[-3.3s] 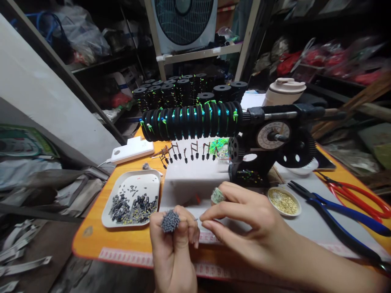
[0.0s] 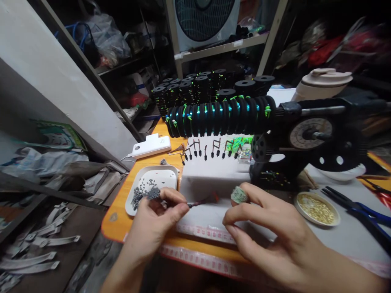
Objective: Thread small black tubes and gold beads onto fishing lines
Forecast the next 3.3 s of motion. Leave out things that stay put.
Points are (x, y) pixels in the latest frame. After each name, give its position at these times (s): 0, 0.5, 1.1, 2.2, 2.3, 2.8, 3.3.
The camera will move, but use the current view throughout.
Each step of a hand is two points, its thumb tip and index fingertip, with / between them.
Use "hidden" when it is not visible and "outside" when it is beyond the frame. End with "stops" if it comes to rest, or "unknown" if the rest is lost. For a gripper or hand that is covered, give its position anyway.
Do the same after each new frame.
bundle of gray rubber beads: (153, 195) (180, 198) (182, 201) (176, 245) (184, 254) (177, 228) (194, 245)
small black tube: (190, 205) (210, 204) (216, 212) (226, 220) (229, 219) (230, 215) hidden
left hand: (187, 203)/(182, 209) (212, 203)/(208, 199) (214, 207)/(208, 206) (233, 223)/(223, 223) (236, 223)/(233, 224) (219, 210)/(216, 221) (236, 235)/(236, 253)
right hand: (237, 223)/(230, 235) (242, 227)/(242, 242) (240, 226)/(245, 241) (231, 217)/(220, 223) (231, 217)/(219, 223) (238, 211)/(229, 217) (253, 187)/(240, 190)

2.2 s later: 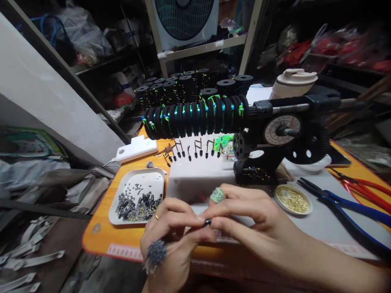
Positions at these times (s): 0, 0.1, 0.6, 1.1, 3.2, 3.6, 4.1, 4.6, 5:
bundle of gray rubber beads: (156, 254) (163, 263) (153, 237) (175, 251) (138, 267) (181, 201) (201, 207) (201, 209) (196, 207)
left hand: (215, 223)/(204, 225) (217, 224)/(213, 225) (197, 214)/(196, 224) (217, 235)/(217, 254) (186, 214)/(184, 208) (194, 206)/(203, 209) (214, 211)/(221, 230) (208, 213)/(210, 211) (206, 208)/(207, 221)
right hand: (212, 218)/(202, 225) (212, 218)/(200, 225) (218, 211)/(211, 217) (233, 185)/(220, 190) (218, 239)/(213, 246) (216, 205)/(211, 212) (212, 204)/(208, 212) (211, 205)/(207, 211) (218, 209)/(219, 218)

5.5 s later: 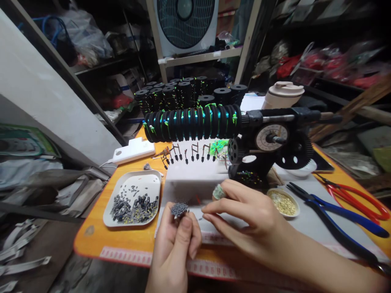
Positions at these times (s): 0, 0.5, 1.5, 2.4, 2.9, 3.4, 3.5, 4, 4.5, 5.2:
bundle of gray rubber beads: (179, 210) (183, 211) (158, 212) (177, 214) (187, 214) (167, 256) (162, 239) (167, 218) (185, 237) (155, 242)
bundle of orange rubber beads: (197, 199) (197, 199) (197, 199) (197, 199) (197, 199) (197, 199) (197, 199) (191, 196) (203, 209) (179, 216)
left hand: (190, 212)/(187, 233) (194, 213)/(190, 230) (188, 210)/(184, 212) unknown
right hand: (212, 211)/(205, 216) (212, 214)/(208, 220) (219, 207)/(219, 212) (233, 146)/(236, 144) (229, 242)/(227, 256) (214, 252)/(214, 244) (215, 234)/(216, 234) (221, 209)/(217, 216) (215, 209)/(210, 210) (219, 209)/(209, 215)

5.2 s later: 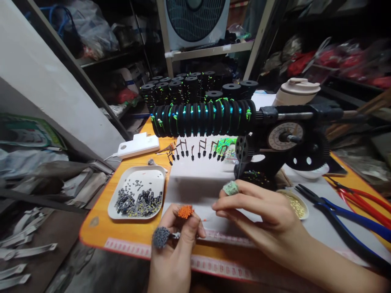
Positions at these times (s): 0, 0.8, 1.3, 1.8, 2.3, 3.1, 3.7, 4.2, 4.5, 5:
bundle of gray rubber beads: (161, 237) (176, 243) (179, 234) (195, 207) (210, 202) (174, 206) (174, 207) (173, 206) (182, 208) (158, 218)
bundle of orange rubber beads: (185, 212) (197, 215) (194, 212) (198, 212) stops
left hand: (194, 212)/(193, 228) (207, 210)/(206, 224) (189, 218)/(193, 219) (207, 208)/(219, 227) (220, 206)/(220, 204) (187, 204)/(196, 222) (187, 204)/(195, 225) (184, 202)/(192, 220) (196, 206)/(201, 224) (173, 216)/(184, 222)
right hand: (226, 208)/(216, 213) (222, 220)/(212, 223) (235, 206)/(229, 212) (228, 204)/(221, 208) (226, 204)/(222, 210) (224, 209)/(218, 211) (226, 208)/(218, 210) (227, 207)/(218, 209) (225, 208)/(217, 209) (230, 225)/(217, 223)

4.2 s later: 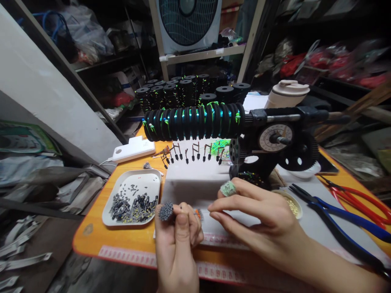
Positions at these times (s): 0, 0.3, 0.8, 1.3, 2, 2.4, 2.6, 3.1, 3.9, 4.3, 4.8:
bundle of gray rubber beads: (166, 212) (176, 212) (151, 224) (130, 203) (148, 192) (154, 212) (158, 213) (159, 216) (161, 227) (159, 251) (169, 257)
small metal swivel: hidden hidden hidden hidden hidden (198, 212) (203, 214) (204, 217) (209, 218) hidden hidden
left hand: (177, 207)/(186, 225) (189, 210)/(194, 229) (166, 222)/(177, 227) (122, 206)/(147, 198) (150, 201)/(154, 200) (197, 210)/(191, 216) (203, 213)/(197, 215) (203, 214)/(193, 217) (206, 215)/(194, 212) (205, 221)/(203, 231) (212, 224)/(211, 243)
right hand: (220, 211)/(211, 213) (218, 212)/(210, 212) (223, 229)/(211, 227) (221, 224)/(212, 230) (219, 220)/(211, 222) (223, 216)/(219, 225) (228, 220)/(236, 233) (225, 220)/(233, 230) (221, 215)/(211, 220) (222, 216)/(215, 223) (243, 167)/(235, 171)

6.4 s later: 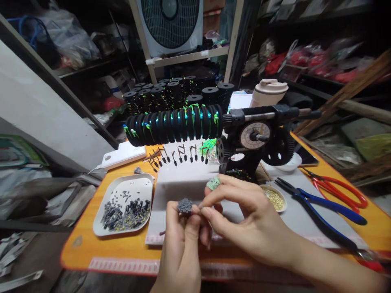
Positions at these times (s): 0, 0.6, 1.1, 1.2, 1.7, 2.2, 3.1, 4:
bundle of gray rubber beads: (185, 207) (171, 225) (177, 220) (164, 231) (172, 219) (165, 218) (155, 222) (164, 231)
bundle of orange rubber beads: (187, 216) (187, 216) (187, 216) (187, 216) (187, 216) (186, 202) (168, 216) (178, 220)
left hand: (193, 211)/(197, 216) (173, 222)/(178, 233) (182, 217)/(186, 226) (175, 220)/(177, 226) (177, 223)/(184, 223) (188, 205)/(185, 212) (186, 210)/(185, 225) (191, 213)/(189, 229)
right hand: (204, 209)/(202, 218) (202, 214)/(196, 221) (204, 218)/(194, 221) (206, 219)/(201, 224) (209, 211)/(204, 217) (205, 209)/(198, 212) (205, 211)/(199, 217) (202, 215)/(197, 220)

